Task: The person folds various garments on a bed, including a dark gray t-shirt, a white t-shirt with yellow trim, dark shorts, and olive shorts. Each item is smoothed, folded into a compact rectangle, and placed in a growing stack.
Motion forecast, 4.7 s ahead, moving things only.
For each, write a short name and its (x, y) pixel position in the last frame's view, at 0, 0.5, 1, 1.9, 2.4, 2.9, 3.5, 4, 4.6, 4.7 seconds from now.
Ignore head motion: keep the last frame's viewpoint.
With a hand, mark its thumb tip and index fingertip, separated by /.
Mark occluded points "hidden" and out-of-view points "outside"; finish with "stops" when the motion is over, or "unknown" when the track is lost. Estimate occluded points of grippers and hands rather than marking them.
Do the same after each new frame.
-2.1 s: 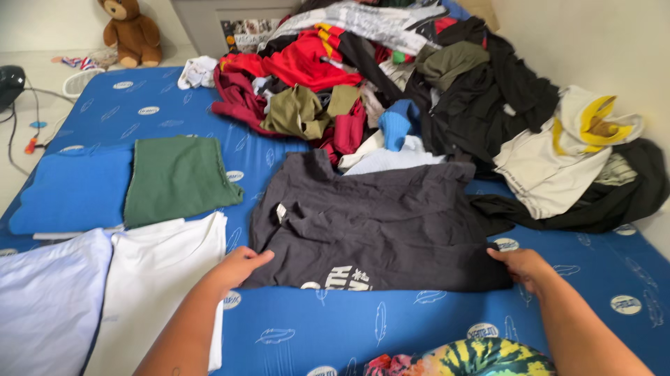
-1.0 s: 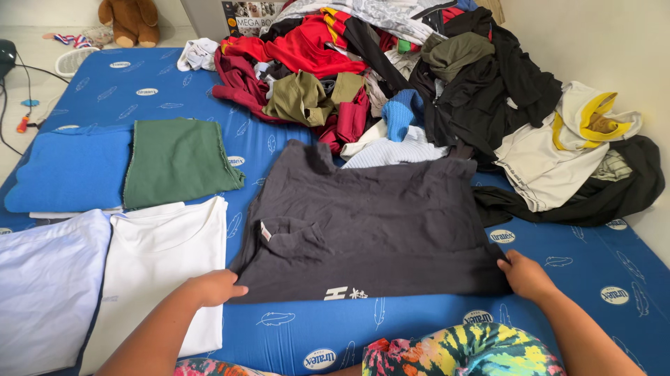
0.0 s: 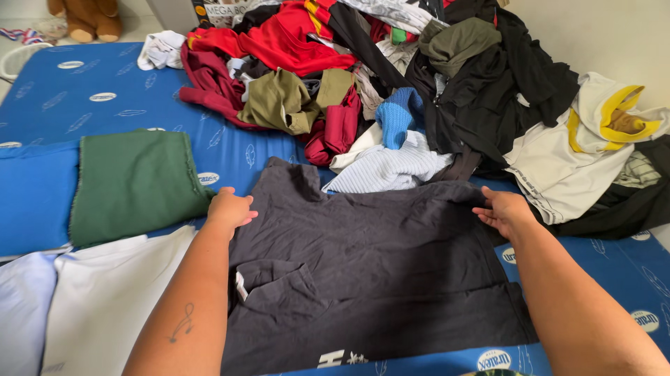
dark gray t-shirt with white lettering: (372, 272) (370, 271) (369, 300) (368, 298) (388, 305) (329, 305) (315, 303) (326, 301) (177, 253) (145, 293)
left hand: (247, 199)/(233, 190) (261, 187)/(245, 184) (254, 288)/(239, 299) (328, 347)/(316, 283) (306, 274)/(302, 258) (278, 266)/(266, 245) (265, 279)/(254, 234) (327, 310)/(308, 265) (135, 244)/(192, 249) (94, 283)/(152, 286)
right hand: (483, 189)/(486, 196) (486, 184)/(489, 185) (498, 257)/(501, 259) (482, 273)/(499, 274) (491, 247)/(513, 231) (246, 323)/(258, 298) (323, 284)/(341, 247) (373, 287)/(377, 280) (154, 350)/(133, 324) outside

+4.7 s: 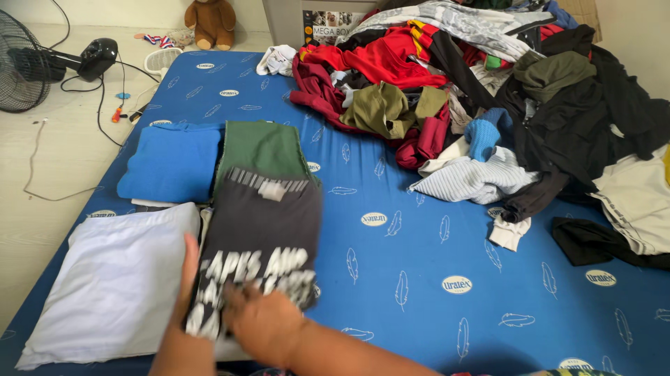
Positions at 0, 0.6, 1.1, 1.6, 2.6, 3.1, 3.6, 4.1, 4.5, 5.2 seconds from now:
dark gray t-shirt with white lettering: (262, 249) (248, 279) (259, 238) (260, 250) (261, 274) stops
white sleeveless shirt with yellow trim: (639, 198) (639, 198) (639, 198) (639, 198) (454, 317) (422, 270) (416, 256) (427, 259) (433, 256) (444, 256)
left hand: (217, 236)/(252, 249) (246, 259)/(231, 232) (282, 266)/(276, 238) (441, 260)/(434, 244) (383, 301)/(369, 279) (319, 223)/(306, 219) (327, 298)/(301, 276) (294, 257)/(289, 249) (319, 238)/(317, 224) (356, 263)/(342, 272)
right hand: (246, 332)/(239, 320) (254, 374)/(230, 353) (384, 295)/(379, 262) (599, 254)/(611, 252) (492, 333)/(498, 293) (632, 267)/(648, 270) (482, 291)/(485, 258) outside (543, 264)/(552, 280) (534, 269)/(541, 273)

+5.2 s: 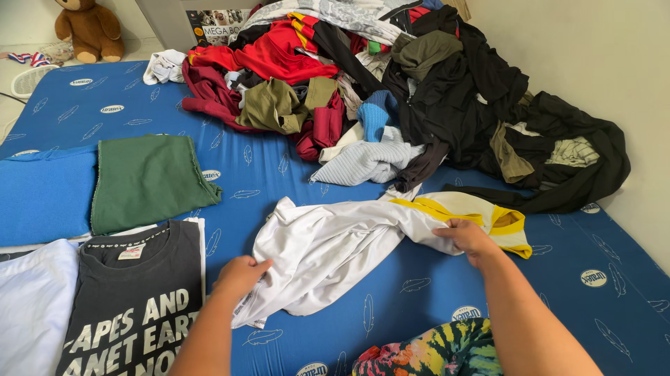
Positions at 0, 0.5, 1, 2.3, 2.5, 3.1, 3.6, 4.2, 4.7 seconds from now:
white sleeveless shirt with yellow trim: (356, 238) (361, 250) (360, 248) (341, 234) (345, 211) (352, 231) (368, 225) (367, 240) (351, 250)
left hand: (272, 264)/(261, 276) (283, 335)/(270, 328) (301, 282)/(298, 275) (238, 223)/(236, 203) (210, 177)/(206, 167) (223, 203)/(213, 198) (137, 192)/(138, 192) (268, 206)/(249, 151) (263, 330)/(234, 339)
right hand: (436, 232)/(442, 234) (421, 247)/(430, 254) (416, 229)/(414, 229) (478, 192)/(474, 177) (495, 157)/(501, 142) (496, 183)/(495, 181) (635, 172)/(614, 165) (456, 159)/(479, 127) (445, 298)/(446, 261)

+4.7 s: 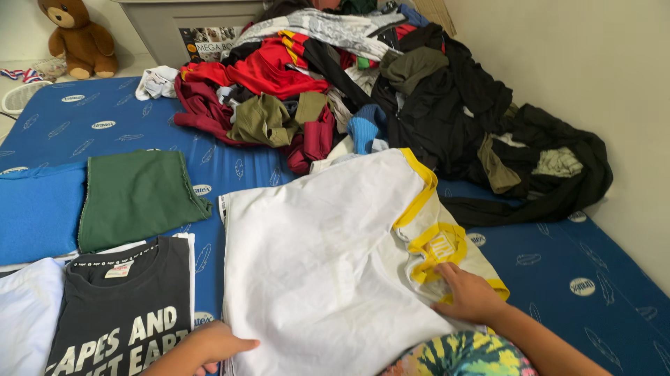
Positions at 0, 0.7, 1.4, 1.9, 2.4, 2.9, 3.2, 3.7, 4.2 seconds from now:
white sleeveless shirt with yellow trim: (340, 261) (353, 263) (351, 260) (355, 238) (353, 202) (362, 253) (363, 259) (361, 261) (357, 260)
left hand: (252, 343)/(224, 353) outside/(268, 359) (234, 372)/(233, 308) (191, 275)/(203, 279) (197, 151)/(199, 140) (188, 301)/(190, 293) (192, 333)/(176, 326) (188, 333)/(168, 335) (196, 364)/(212, 344)
right hand: (435, 308)/(436, 270) (540, 266)/(550, 259) (542, 265)/(538, 258) (593, 254)/(579, 248) (585, 200)/(580, 197) (562, 283)/(556, 279) (549, 293)/(544, 288) (547, 290)/(541, 288) (539, 288)/(534, 284)

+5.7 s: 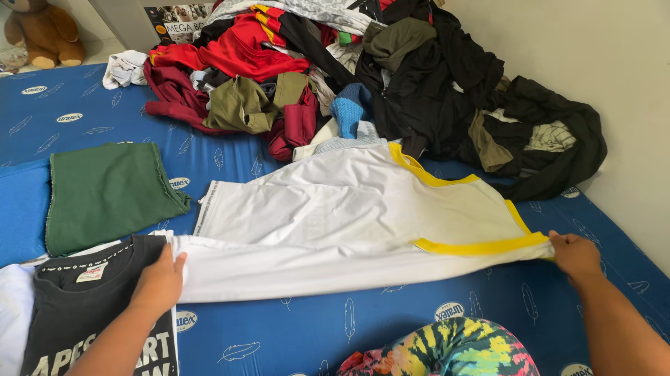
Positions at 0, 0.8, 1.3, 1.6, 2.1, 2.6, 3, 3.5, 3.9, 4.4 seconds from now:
white sleeveless shirt with yellow trim: (351, 230) (360, 263) (359, 263) (362, 263) (366, 270) (364, 259) (364, 255) (371, 283) stops
left hand: (182, 257)/(174, 250) (196, 305)/(193, 277) (197, 296)/(195, 293) (197, 289)/(194, 286) (203, 280)/(194, 256) (231, 190)/(230, 176) (224, 165)/(217, 164) (206, 304)/(208, 295) (227, 275)/(229, 255) (236, 292)/(232, 257)
right hand: (551, 234)/(552, 245) (495, 254)/(504, 246) (428, 267)/(429, 261) (427, 258)/(434, 247) (458, 230)/(466, 223) (502, 216)/(512, 207) (518, 200)/(521, 198) (540, 238)/(544, 228) (401, 239)/(424, 231) (445, 266)/(451, 260)

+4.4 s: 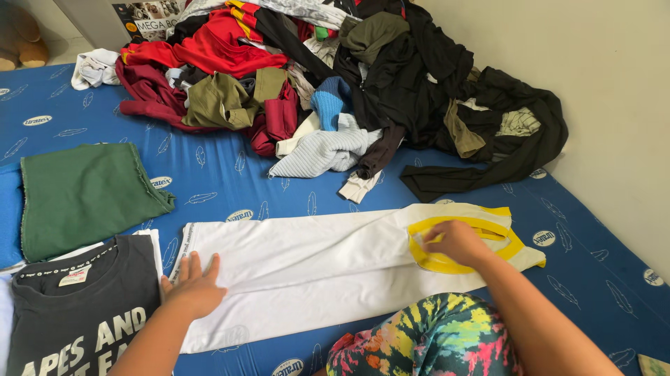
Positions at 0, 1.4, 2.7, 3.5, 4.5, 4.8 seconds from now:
white sleeveless shirt with yellow trim: (356, 269) (342, 271) (384, 263) (400, 258) (440, 253) (444, 247)
left hand: (223, 289)/(217, 255) (363, 257)/(359, 242) (272, 254)/(247, 221) (327, 253)/(319, 232) (384, 270)/(373, 234) (385, 268)/(373, 231)
right hand: (425, 249)/(431, 244) (460, 194)/(488, 179) (318, 235)/(319, 228) (359, 259)/(343, 241) (533, 243)/(522, 223) (437, 218)/(460, 209)

